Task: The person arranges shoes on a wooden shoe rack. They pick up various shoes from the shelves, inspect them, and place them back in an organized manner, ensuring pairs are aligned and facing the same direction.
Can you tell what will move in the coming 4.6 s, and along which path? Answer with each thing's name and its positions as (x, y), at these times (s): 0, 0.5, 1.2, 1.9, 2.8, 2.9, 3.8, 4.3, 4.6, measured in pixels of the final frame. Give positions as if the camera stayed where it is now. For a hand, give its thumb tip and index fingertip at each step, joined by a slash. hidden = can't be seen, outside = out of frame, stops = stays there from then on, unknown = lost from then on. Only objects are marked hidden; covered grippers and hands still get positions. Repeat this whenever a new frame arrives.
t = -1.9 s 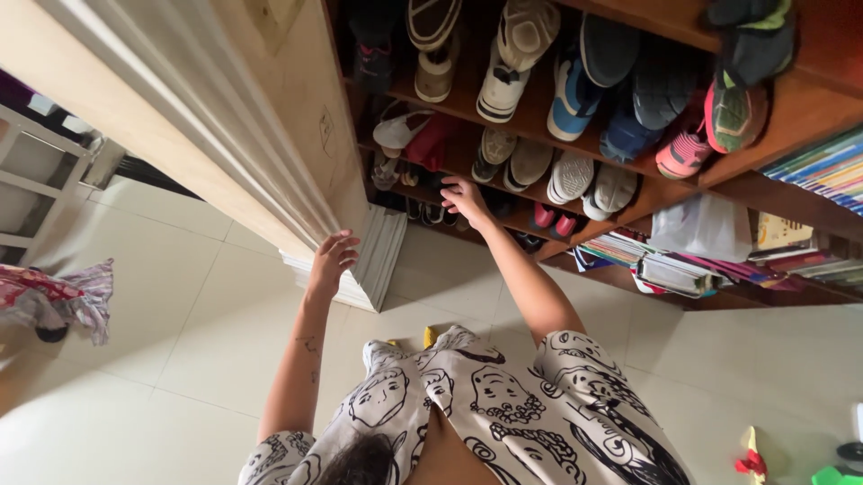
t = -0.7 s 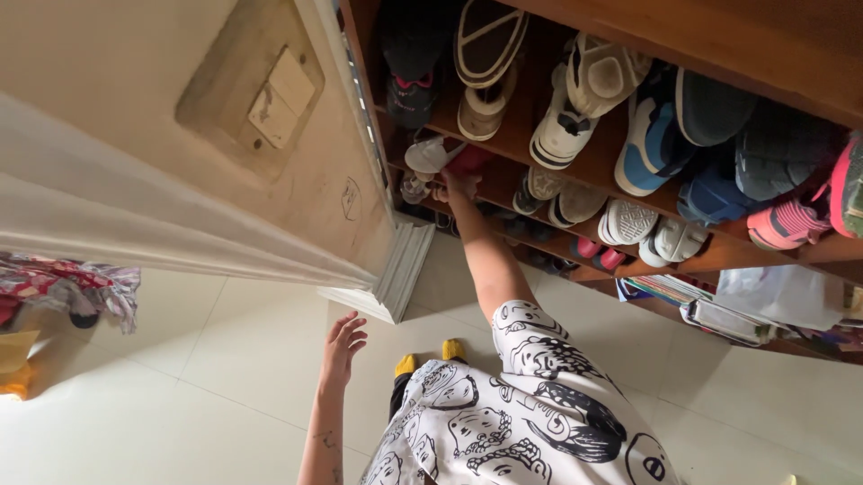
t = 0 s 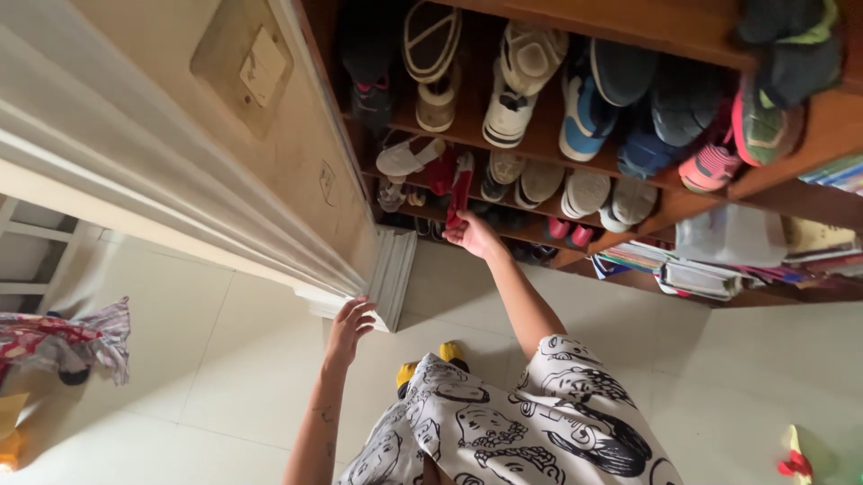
red flat shoe with striped toe: (460, 186) (460, 239) (467, 284) (451, 296) (450, 259) (446, 260) (424, 179) stops
left hand: (365, 303)/(367, 294) (404, 269)/(414, 264) (457, 275)/(453, 268) (447, 297)/(437, 286) (457, 289)/(449, 281) (457, 289)/(448, 281) (427, 187)/(421, 178) (430, 174)/(419, 176) (408, 156)/(377, 162)
right hand: (455, 208)/(451, 217) (476, 284)/(458, 278) (487, 350)/(464, 332) (466, 339)/(463, 331) (482, 270)/(475, 275) (483, 259)/(478, 260) (452, 171)/(454, 170) (441, 171)/(448, 167) (434, 164)/(453, 164)

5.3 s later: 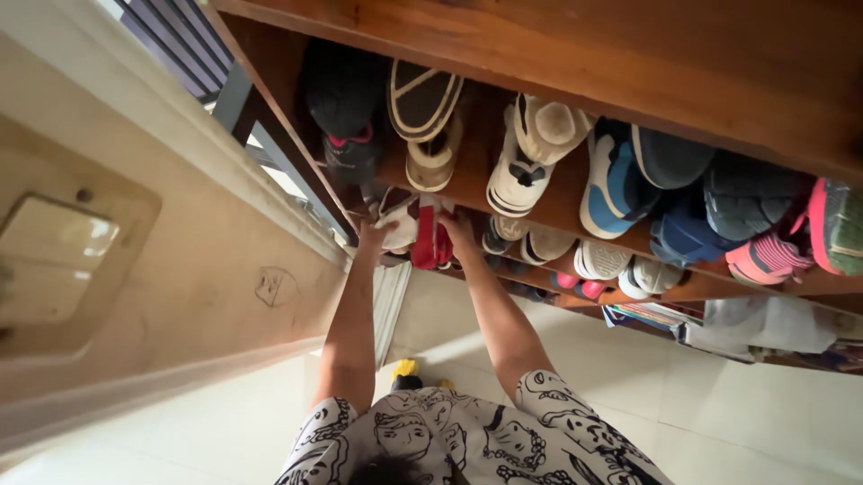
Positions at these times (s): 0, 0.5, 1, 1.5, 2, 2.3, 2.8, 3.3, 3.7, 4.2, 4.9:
red flat shoe with striped toe: (426, 234) (437, 276) (476, 346) (722, 421) (856, 128) (850, 74) (802, 88) (826, 107) stops
red flat shoe with striped toe: (444, 242) (450, 296) (493, 367) (693, 444) (814, 196) (818, 146) (809, 150) outside stops
bunch of white slip-on shoes: (398, 224) (403, 261) (432, 329) (605, 279) (718, 40) outside (642, 19) (676, 29) stops
left hand: (410, 213)/(377, 210) (417, 272)/(384, 259) (423, 362)/(387, 331) (529, 304)/(462, 226) (645, 67)/(574, 27) (630, 3)/(587, 19) (611, 4)/(549, 19) (588, 60)/outside (448, 243)/(447, 226) (379, 305)/(386, 288) (372, 345)/(377, 325)
right hand: (430, 214)/(442, 209) (432, 265)/(439, 257) (472, 335)/(489, 301) (633, 324)/(687, 250) (772, 70)/(766, 53) (780, 21)/(771, 35) (757, 23)/(766, 76) (778, 50)/outside (550, 313)/(547, 295) (442, 236)/(434, 227) (430, 188)/(438, 193)

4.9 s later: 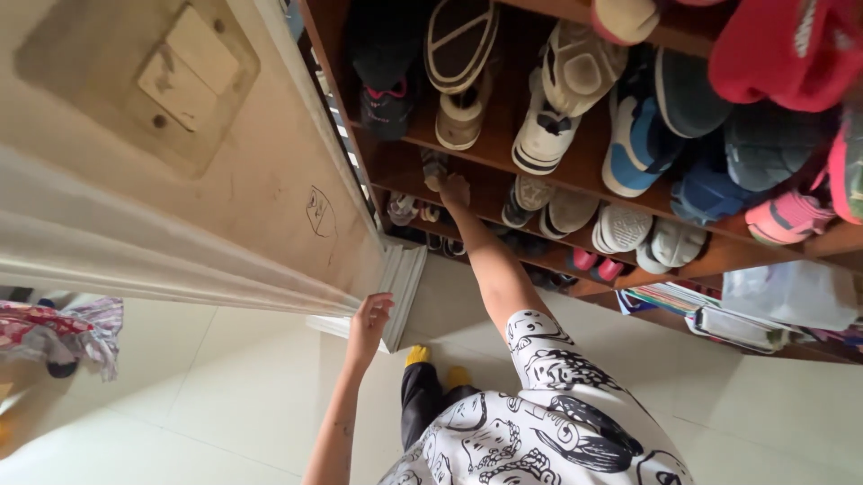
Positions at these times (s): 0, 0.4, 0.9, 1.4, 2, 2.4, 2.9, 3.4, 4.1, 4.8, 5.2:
striped canvas shoe: (434, 168) (434, 174) (433, 259) (477, 261) (520, 18) outside outside stops
left hand: (386, 313)/(391, 295) (387, 341)/(395, 320) (414, 331)/(425, 315) (434, 290)/(440, 279) (449, 296)/(460, 285) (436, 302)/(447, 292) (456, 303)/(469, 294) (609, 265)/(629, 256) (667, 228)/(683, 227) (622, 223)/(633, 217) (562, 222)/(571, 216)
right hand: (443, 175)/(449, 181) (433, 180)/(447, 186) (426, 277)/(424, 283) (484, 298)/(490, 286) (516, 61)/(515, 74) (532, 9)/(521, 1) (615, 201)/(597, 174) outside outside outside outside

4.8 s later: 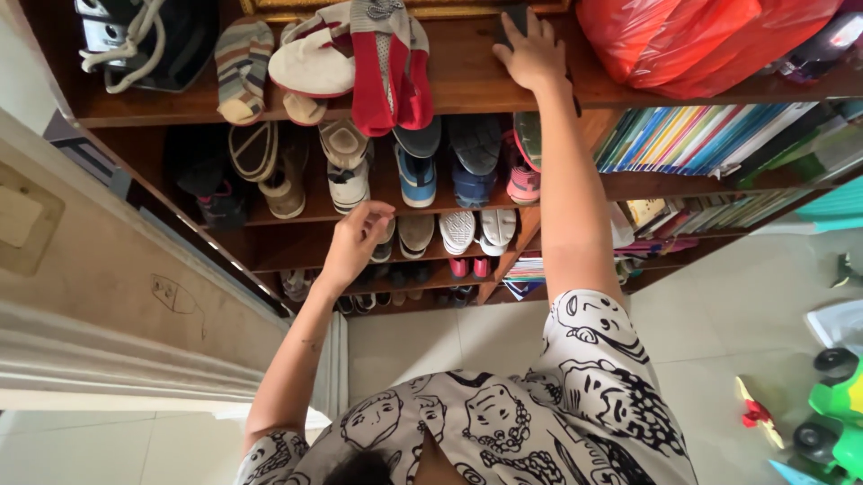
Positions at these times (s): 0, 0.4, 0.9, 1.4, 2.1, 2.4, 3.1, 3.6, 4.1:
red flat shoe with striped toe: (380, 67) (380, 67) (380, 67) (378, 77) (388, 65) (419, 67) (439, 80) stops
red flat shoe with striped toe: (414, 81) (414, 81) (414, 81) (413, 77) (474, 51) (485, 68) (498, 84) stops
black and green socks: (529, 40) (543, 39) (553, 72) stops
left hand: (385, 218)/(392, 212) (348, 232)/(355, 226) (347, 212)/(356, 202) (374, 116)/(358, 110) (377, 117)/(374, 108) (407, 120)/(403, 107) (430, 114)/(426, 112) (426, 114)/(423, 113) (430, 133)/(421, 128)
right hand: (495, 44)/(504, 13) (515, 47)/(523, 10) (495, 67)/(496, 52) (409, 96)/(408, 89) (484, 82)/(498, 56) (503, 104)/(509, 87) (507, 115)/(516, 110) (514, 114)/(506, 111) (497, 124)/(497, 118)

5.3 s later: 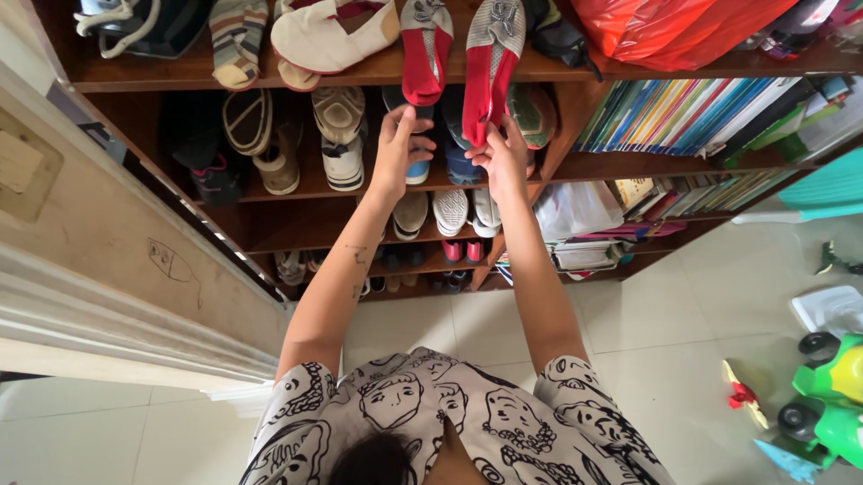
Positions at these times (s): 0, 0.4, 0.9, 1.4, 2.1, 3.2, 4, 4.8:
red flat shoe with striped toe: (425, 51) (422, 52) (423, 51) (408, 50) (408, 50) (397, 73) (349, 167) (290, 295)
red flat shoe with striped toe: (492, 70) (487, 70) (487, 70) (472, 75) (350, 101) (257, 190) (232, 228) (229, 334)
left hand: (410, 107)/(414, 108) (421, 90)/(405, 81) (424, 96)/(407, 86) (462, 131)/(460, 120) (362, 164)/(362, 157) (270, 247)/(270, 240) (246, 281)/(247, 274) (236, 373)/(239, 373)
right hand: (488, 119)/(490, 111) (488, 114)/(483, 110) (485, 118)/(481, 113) (471, 144)/(476, 123) (438, 117)/(428, 110) (392, 132)/(401, 115) (361, 230)/(370, 206) (321, 313)/(325, 306)

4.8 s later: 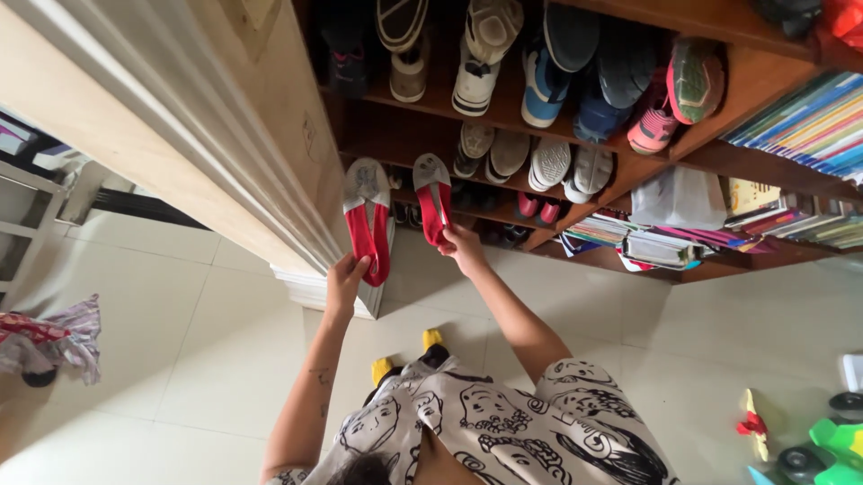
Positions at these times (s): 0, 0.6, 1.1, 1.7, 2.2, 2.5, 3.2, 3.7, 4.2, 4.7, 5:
red flat shoe with striped toe: (434, 199) (424, 160) (436, 147) (441, 133) (443, 129) (443, 130) (451, 134) stops
red flat shoe with striped toe: (367, 220) (359, 250) (362, 241) (372, 242) (375, 244) (374, 247) (383, 228) (420, 198) (455, 205) (445, 216) (427, 211)
left hand: (367, 257)/(367, 258) (363, 280)/(364, 278) (370, 270)/(368, 267) (380, 271)/(376, 268) (384, 272)/(381, 269) (383, 274)/(380, 271) (384, 259)/(384, 258) (413, 240)/(413, 241) (439, 247)/(440, 244) (409, 231)/(437, 238) (395, 235)/(420, 235)
right hand: (441, 226)/(442, 220) (425, 181)/(427, 178) (438, 163)/(439, 163) (439, 158)/(451, 160) (439, 159)/(451, 160) (436, 160)/(450, 161) (448, 179)/(449, 171) (468, 171)/(467, 150) (483, 174)/(478, 165) (469, 193)/(474, 193) (451, 223)/(456, 214)

